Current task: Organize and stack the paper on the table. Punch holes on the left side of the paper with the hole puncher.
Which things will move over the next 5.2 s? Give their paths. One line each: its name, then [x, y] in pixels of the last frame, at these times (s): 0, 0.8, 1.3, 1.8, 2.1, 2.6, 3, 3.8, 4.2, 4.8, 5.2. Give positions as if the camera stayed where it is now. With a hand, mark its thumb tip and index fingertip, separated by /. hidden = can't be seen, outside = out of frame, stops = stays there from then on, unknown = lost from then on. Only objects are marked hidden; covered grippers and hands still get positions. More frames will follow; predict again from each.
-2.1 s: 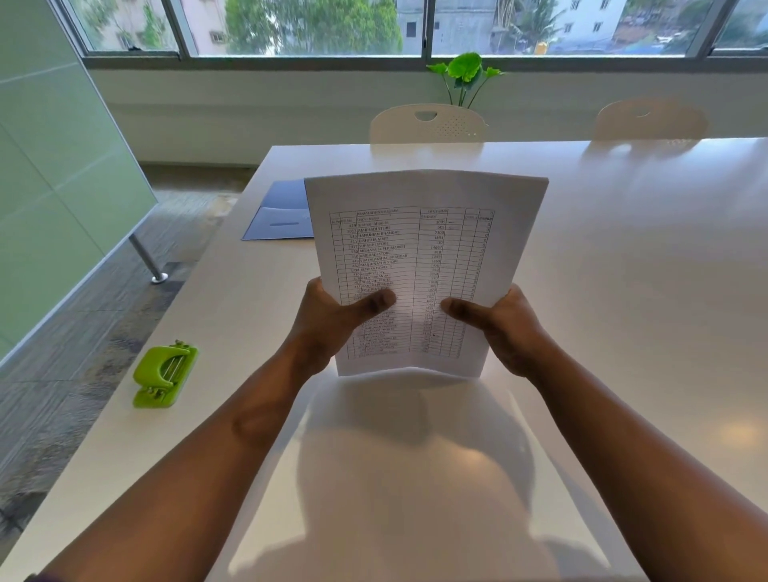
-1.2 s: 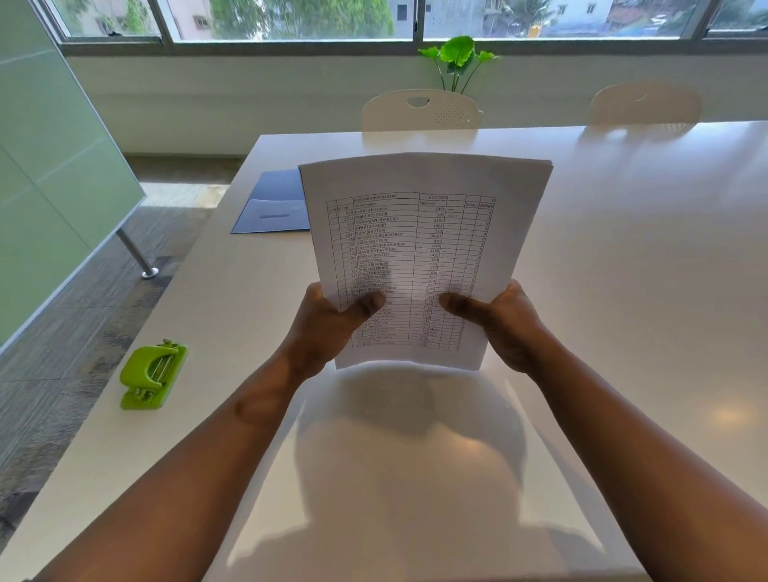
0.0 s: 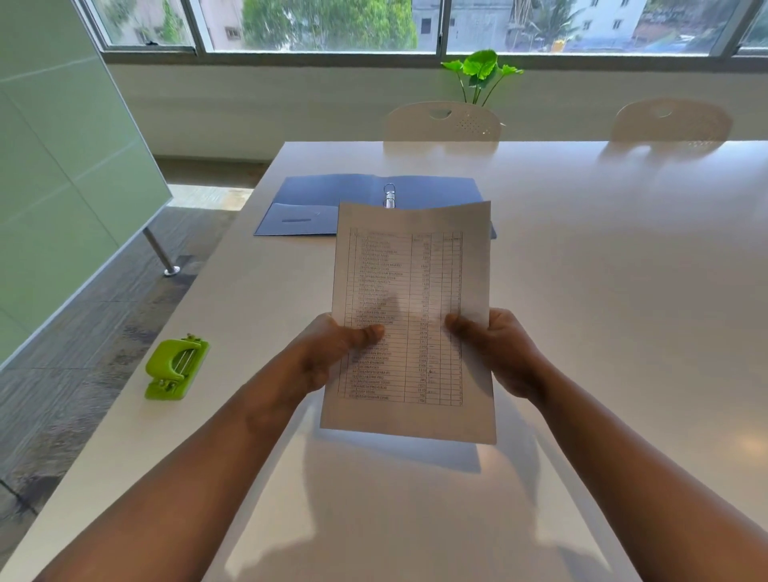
stack of printed paper sheets: [412, 318] [393, 336] [381, 333] [341, 339] [348, 342] [446, 337] [477, 347] [459, 340] stops
green hole punch: [175, 366] [175, 366] [175, 366] [181, 364] [199, 368] [341, 347] [387, 344] stops
left hand: [382, 336]/[384, 326] [366, 357]/[363, 347] [271, 326]/[262, 318] [188, 341]/[167, 337] [200, 337]/[202, 344] [344, 316]/[349, 320] [391, 312]/[391, 317] [384, 321]/[393, 322] stops
right hand: [451, 316]/[439, 324] [425, 334]/[416, 336] [413, 334]/[408, 335] [370, 340]/[366, 340] [377, 341]/[373, 342] [477, 337]/[476, 336] [508, 348]/[505, 344] [485, 337]/[485, 333] stops

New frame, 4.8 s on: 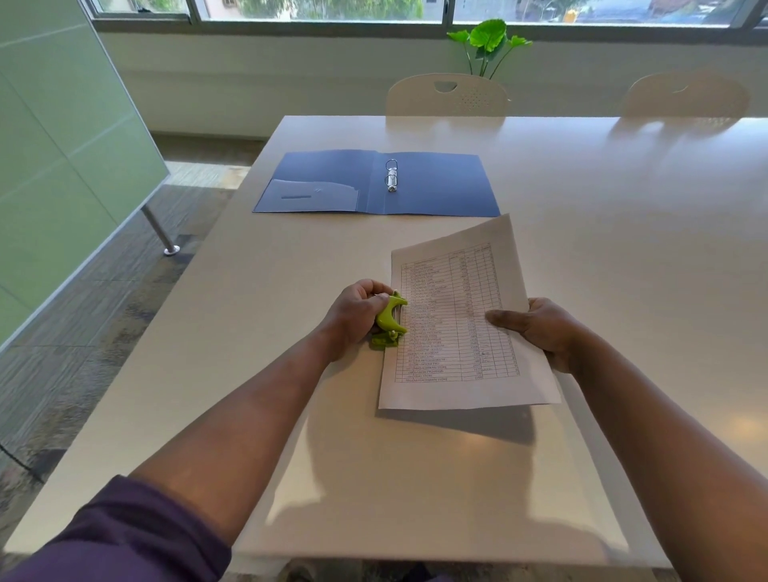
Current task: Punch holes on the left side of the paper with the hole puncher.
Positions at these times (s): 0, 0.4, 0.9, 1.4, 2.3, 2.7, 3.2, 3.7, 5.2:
stack of printed paper sheets: [461, 316] [460, 316] [459, 318] [459, 317] [460, 318] [470, 322] [476, 329] [494, 328] [666, 338]
left hand: [384, 297]/[393, 298] [385, 298]/[393, 298] [394, 304]/[388, 302] [393, 312]/[367, 321] [393, 305]/[362, 332] [396, 307]/[361, 332] [397, 306]/[374, 334] [388, 302]/[378, 326] [607, 329]/[582, 271]
right hand: [489, 318]/[485, 314] [489, 319]/[485, 315] [488, 319]/[485, 315] [487, 319]/[485, 316] [488, 316]/[484, 318] [496, 319]/[494, 317] [504, 328]/[500, 323] [521, 330]/[517, 325] [713, 337]/[713, 312]

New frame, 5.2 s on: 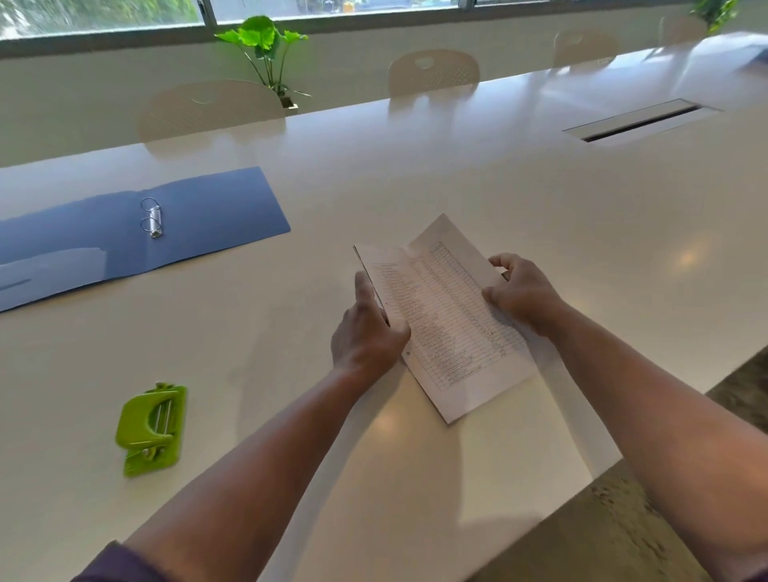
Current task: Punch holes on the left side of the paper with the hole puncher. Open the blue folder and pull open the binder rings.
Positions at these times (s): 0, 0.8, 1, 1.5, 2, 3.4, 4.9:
stack of printed paper sheets: [444, 318] [454, 321] [457, 321] [458, 316] [482, 293] stops
green hole punch: [152, 427] [152, 427] [152, 427] [152, 427] [152, 427] outside outside
left hand: [403, 323]/[364, 273] [405, 325]/[390, 312] [404, 325]/[390, 313] [395, 309]/[383, 297] [176, 347]/[185, 341] outside [89, 323]/[81, 296]
right hand: [489, 292]/[483, 269] [421, 303]/[419, 275] [418, 308]/[417, 284] [414, 300]/[413, 273] [225, 392]/[229, 345] outside [228, 275]/[251, 251]

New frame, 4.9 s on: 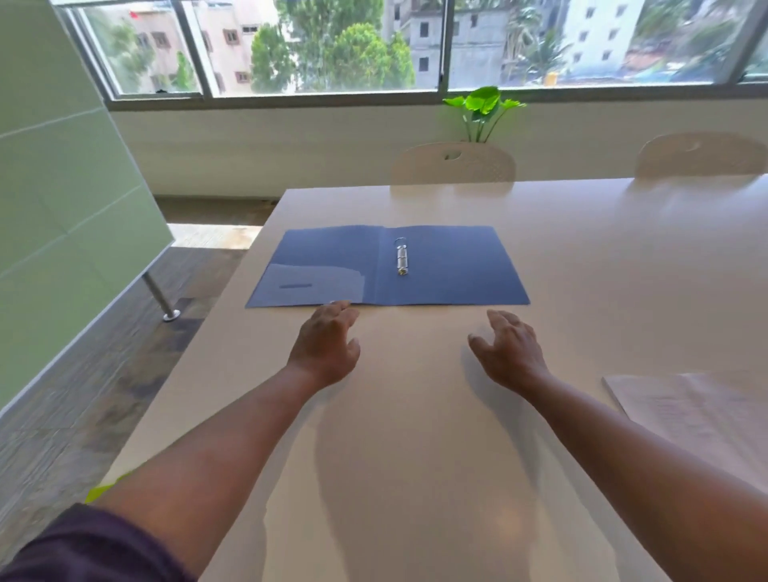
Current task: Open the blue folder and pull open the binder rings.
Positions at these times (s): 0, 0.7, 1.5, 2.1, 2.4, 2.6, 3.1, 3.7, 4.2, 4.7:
blue ring binder folder: [389, 264] [390, 264] [402, 293] [426, 402] [428, 437] [428, 454] [419, 471] [417, 527] [417, 527] [396, 538]
left hand: [354, 341]/[352, 314] [375, 310]/[368, 291] [381, 352]/[380, 331] [431, 430]/[407, 405] [446, 433]/[429, 403] [440, 446]/[429, 418] [437, 485]/[426, 449] [440, 551]/[422, 490] [446, 550]/[422, 513] [422, 550]/[402, 508]
right hand: [474, 336]/[494, 316] [496, 287]/[518, 292] [476, 313]/[478, 299] [546, 457]/[545, 444] [564, 513]/[559, 492] [641, 518]/[651, 482] [675, 515]/[689, 476] [451, 554]/[452, 485] [447, 543]/[448, 508] [428, 546]/[429, 506]

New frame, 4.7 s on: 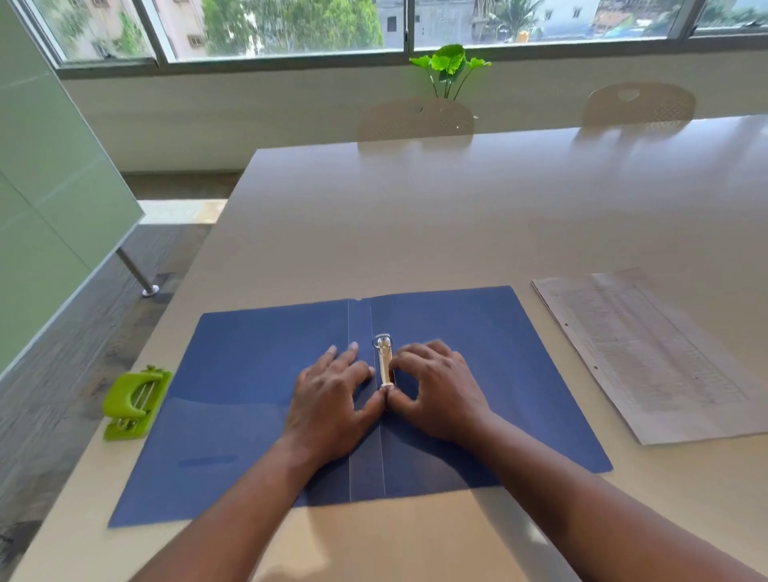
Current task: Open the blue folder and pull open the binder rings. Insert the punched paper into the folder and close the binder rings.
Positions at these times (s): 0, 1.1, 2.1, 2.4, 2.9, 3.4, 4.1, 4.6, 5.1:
stack of printed paper sheets: [650, 352] [650, 352] [650, 352] [650, 352] [650, 352] [650, 352] [591, 363] [599, 353] [617, 304]
left hand: [384, 390]/[370, 376] [389, 386]/[373, 378] [390, 387]/[384, 347] [403, 393]/[394, 349] [509, 357]/[506, 331] [627, 381]/[597, 339] [627, 391]/[592, 349] [625, 390]/[591, 348] [629, 352]/[596, 299]
right hand: [388, 387]/[390, 370] [397, 383]/[399, 370] [397, 383]/[396, 358] [410, 389]/[396, 363] [520, 364]/[501, 351] [681, 347]/[696, 337] [687, 327]/[709, 339] [717, 340]/[691, 332] [758, 299]/[731, 293]

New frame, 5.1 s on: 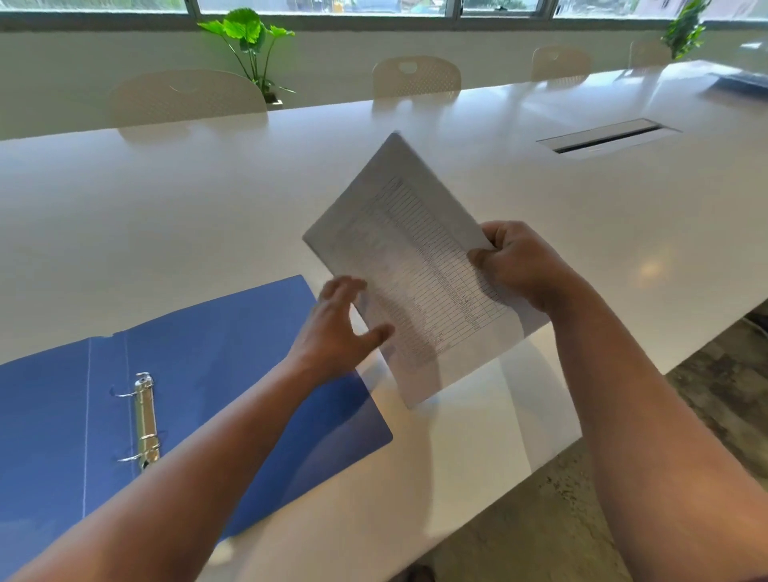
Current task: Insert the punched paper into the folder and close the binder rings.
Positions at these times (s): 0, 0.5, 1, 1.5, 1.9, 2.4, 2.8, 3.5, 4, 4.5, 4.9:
stack of printed paper sheets: [422, 266] [289, 266] [204, 335] [206, 353] [202, 355] [216, 361] [215, 358] [232, 363] [228, 353] [223, 348] [224, 346]
left hand: [394, 326]/[364, 279] [229, 300]/[234, 279] [135, 371]/[146, 350] [138, 424]/[131, 401] [135, 433]/[130, 405] [142, 433]/[135, 405] [141, 437]/[132, 401] [136, 428]/[132, 386] [118, 356]/[121, 368] [123, 369]/[129, 376] [131, 367]/[134, 373]
right hand: [475, 253]/[457, 252] [366, 263]/[347, 252] [268, 318]/[250, 306] [267, 323]/[251, 317] [265, 324]/[251, 315] [266, 328]/[254, 320] [267, 324]/[255, 312] [292, 345]/[273, 322] [289, 340]/[266, 314] [275, 334]/[250, 313] [273, 326]/[248, 310]

